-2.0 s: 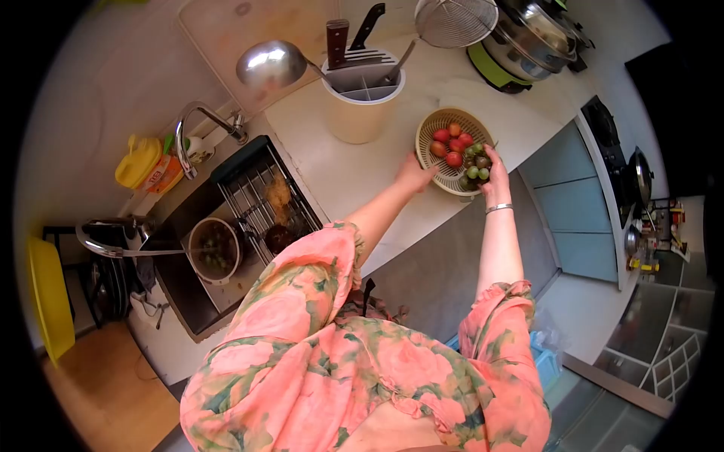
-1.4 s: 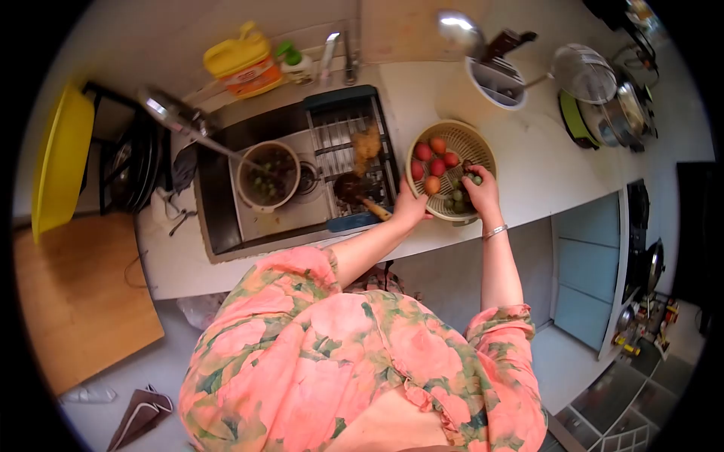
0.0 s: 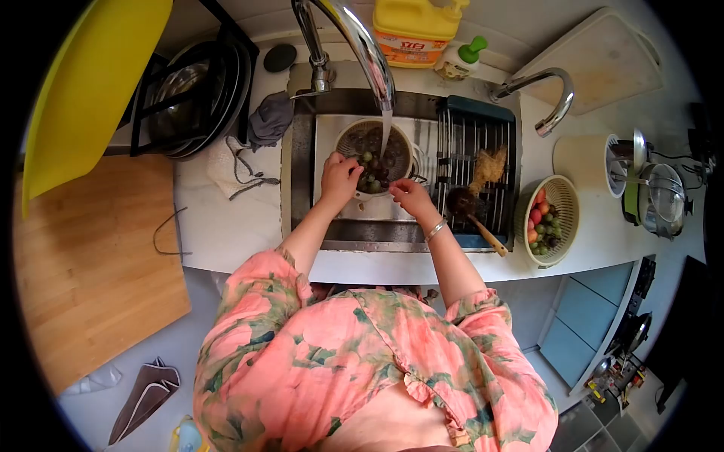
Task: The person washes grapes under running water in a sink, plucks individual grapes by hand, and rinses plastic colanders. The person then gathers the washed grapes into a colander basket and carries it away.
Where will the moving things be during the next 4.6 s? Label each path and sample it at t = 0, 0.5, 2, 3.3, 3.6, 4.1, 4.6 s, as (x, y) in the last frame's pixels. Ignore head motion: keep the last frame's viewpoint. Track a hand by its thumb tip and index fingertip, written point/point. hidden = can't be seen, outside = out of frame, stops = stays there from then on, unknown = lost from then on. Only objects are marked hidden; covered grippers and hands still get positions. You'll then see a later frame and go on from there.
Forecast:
handful of purple and green grapes: (372, 169) (372, 177) (383, 149) (368, 138) (378, 142) stops
left hand: (361, 171)/(357, 169) (363, 183)/(360, 181) (388, 136)/(384, 121) (357, 123)/(363, 116) (343, 116)/(351, 107) (363, 132)/(372, 123) (364, 128)/(372, 121)
right hand: (389, 190)/(391, 186) (387, 158)/(384, 161) (395, 123)/(389, 113) (366, 133)/(369, 121) (400, 121)/(386, 113) (385, 132)/(383, 120) (388, 126)/(380, 116)

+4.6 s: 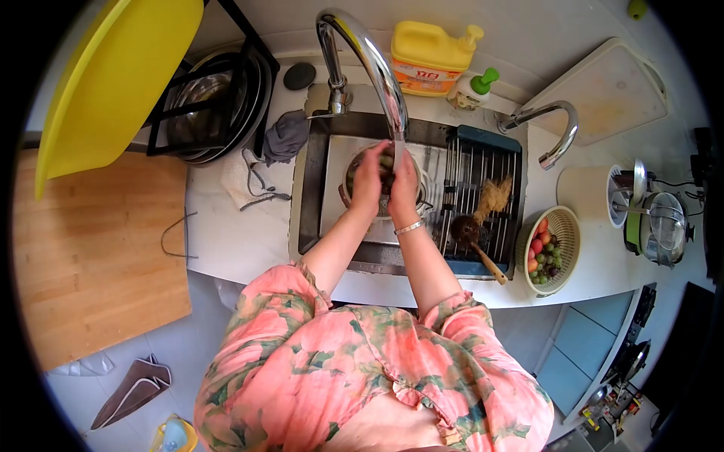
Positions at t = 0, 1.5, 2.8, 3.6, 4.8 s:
handful of purple and green grapes: (386, 168) (376, 175) (560, 231) stops
left hand: (376, 153)/(385, 147) (376, 158)/(384, 155) (364, 190)/(361, 178) (380, 181)/(377, 171) (367, 167)/(380, 172)
right hand: (399, 153)/(392, 142) (384, 161)/(386, 153) (562, 225)/(573, 222) (400, 166)/(399, 168) (395, 167)/(389, 171)

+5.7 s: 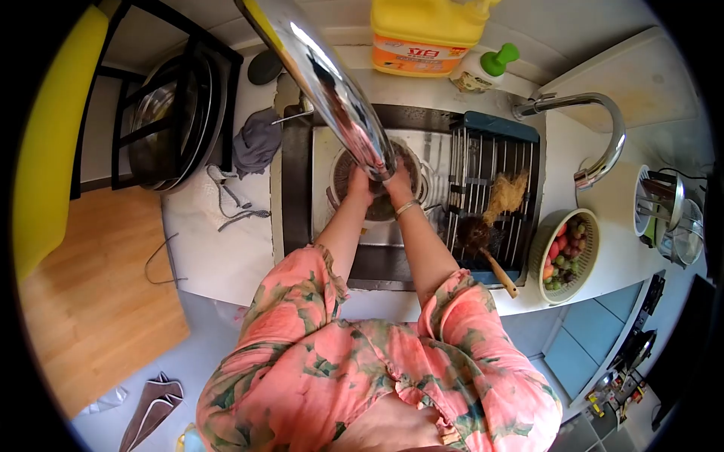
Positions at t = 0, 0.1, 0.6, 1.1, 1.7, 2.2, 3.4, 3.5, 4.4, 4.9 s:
large handful of green and purple grapes: (378, 192) (380, 197) (379, 194) (382, 196) (395, 176) (392, 169) (374, 168) (373, 182) (400, 200) (363, 181)
single dark grape: hidden hidden hidden (366, 179) (308, 212) (243, 316) hidden hidden hidden hidden
left hand: (362, 154)/(371, 153) (366, 158)/(370, 155) (365, 169)/(367, 164) (378, 182)/(369, 170) (319, 214)/(313, 202) (241, 320)/(235, 313) (366, 166)/(362, 162) (361, 165)/(361, 163) (397, 194)/(394, 172) (335, 165)/(357, 158)
right hand: (382, 156)/(394, 157) (395, 151)/(385, 155) (394, 162)/(383, 161) (391, 162)/(381, 163) (390, 173)/(397, 159) (393, 172)/(396, 162) (382, 161)/(368, 168) (375, 170)/(358, 176) (415, 179)/(394, 174) (388, 164)/(375, 154)

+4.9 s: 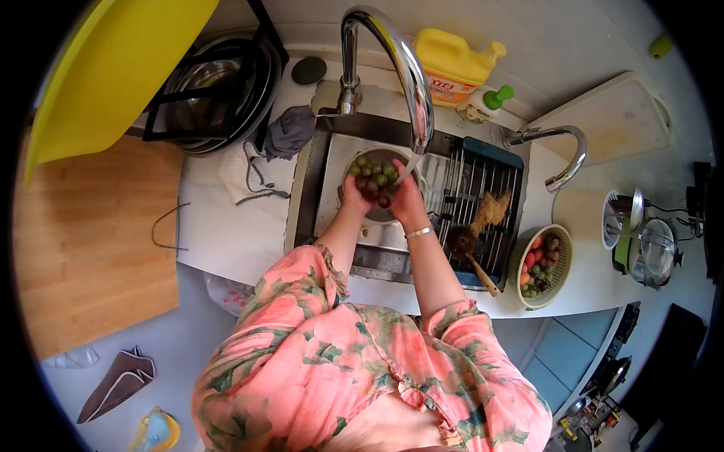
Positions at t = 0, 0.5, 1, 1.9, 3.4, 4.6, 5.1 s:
large handful of green and purple grapes: (376, 181) (386, 186) (396, 200) (386, 178) (550, 278) (549, 270) (549, 270)
left hand: (352, 166)/(371, 163) (364, 165)/(393, 164) (395, 169)/(399, 165) (382, 155)/(386, 146) (449, 239)/(452, 238) (374, 190)/(374, 178) (381, 185)/(382, 183)
right hand: (402, 167)/(390, 160) (419, 183)/(431, 173) (421, 179)/(400, 167) (405, 164)/(399, 150) (573, 283)/(571, 273) (379, 191)/(387, 185) (386, 185)/(378, 183)

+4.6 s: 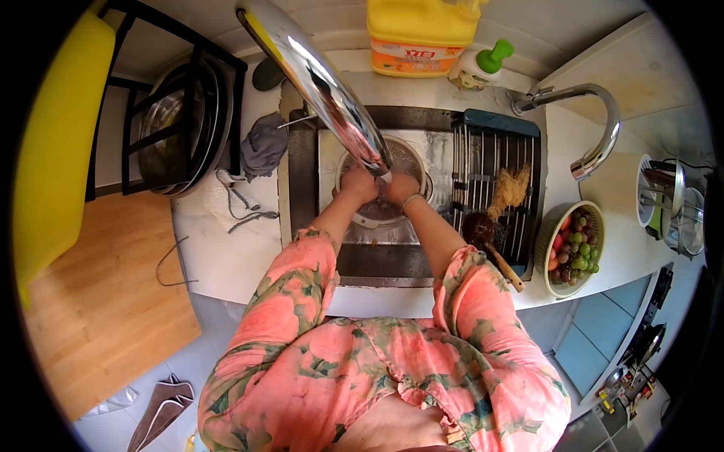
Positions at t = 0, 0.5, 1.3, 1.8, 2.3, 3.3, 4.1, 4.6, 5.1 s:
small handful of mostly dark grapes: hidden (383, 202) (417, 181) (422, 182) (365, 179) (380, 175) (421, 259) (422, 268) (393, 276)
single dark grape: hidden hidden hidden hidden hidden hidden (405, 276) (407, 285) (371, 308)
left hand: (374, 184)/(373, 170) (380, 179)/(382, 176) (381, 180)/(376, 166) (412, 194)/(409, 188) (368, 153)/(373, 142) (310, 132)/(313, 123) (397, 261)/(400, 242) (404, 306)/(403, 292) (380, 319)/(368, 305)
right hand: (379, 185)/(387, 176) (386, 176)/(378, 175) (418, 159)/(417, 154) (429, 166)/(425, 159) (367, 170)/(362, 153) (410, 158)/(388, 148) (466, 241)/(432, 222) (471, 252)/(434, 238) (435, 259)/(396, 247)

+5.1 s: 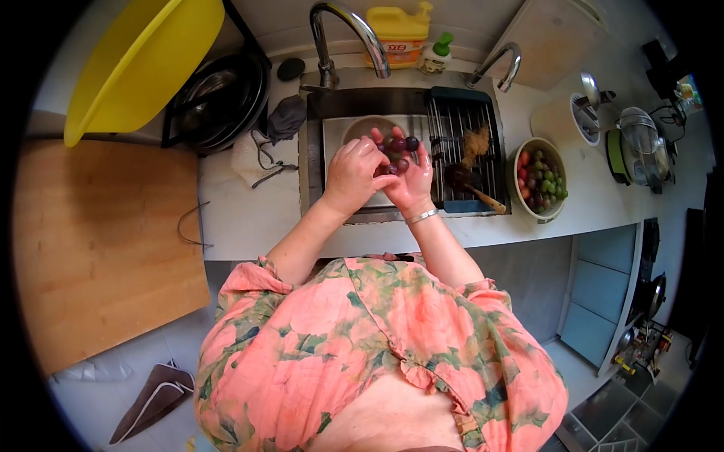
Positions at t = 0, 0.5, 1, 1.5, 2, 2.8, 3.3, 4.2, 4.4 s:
small handful of mostly dark grapes: (397, 155) (402, 159) (404, 168) (403, 177) (412, 172) (413, 171) (403, 170) (418, 171) (413, 168)
single dark grape: (386, 169) (395, 176) (250, 272) hidden hidden hidden hidden hidden hidden
single dark grape: hidden hidden hidden (391, 179) (391, 161) (341, 176) hidden hidden hidden
left hand: (393, 182)/(383, 165) (404, 185)/(395, 172) (258, 271)/(249, 267) (316, 212)/(306, 199) (392, 166)/(394, 151) (334, 175)/(335, 171) (262, 273)/(254, 274) (399, 165)/(404, 150) (395, 163)/(402, 151)
right hand: (422, 141)/(396, 128) (424, 143)/(398, 134) (425, 150)/(400, 148) (426, 156)/(397, 150) (436, 153)/(411, 149) (425, 155)/(413, 154) (422, 151)/(398, 151) (440, 152)/(413, 142) (433, 155)/(413, 144)

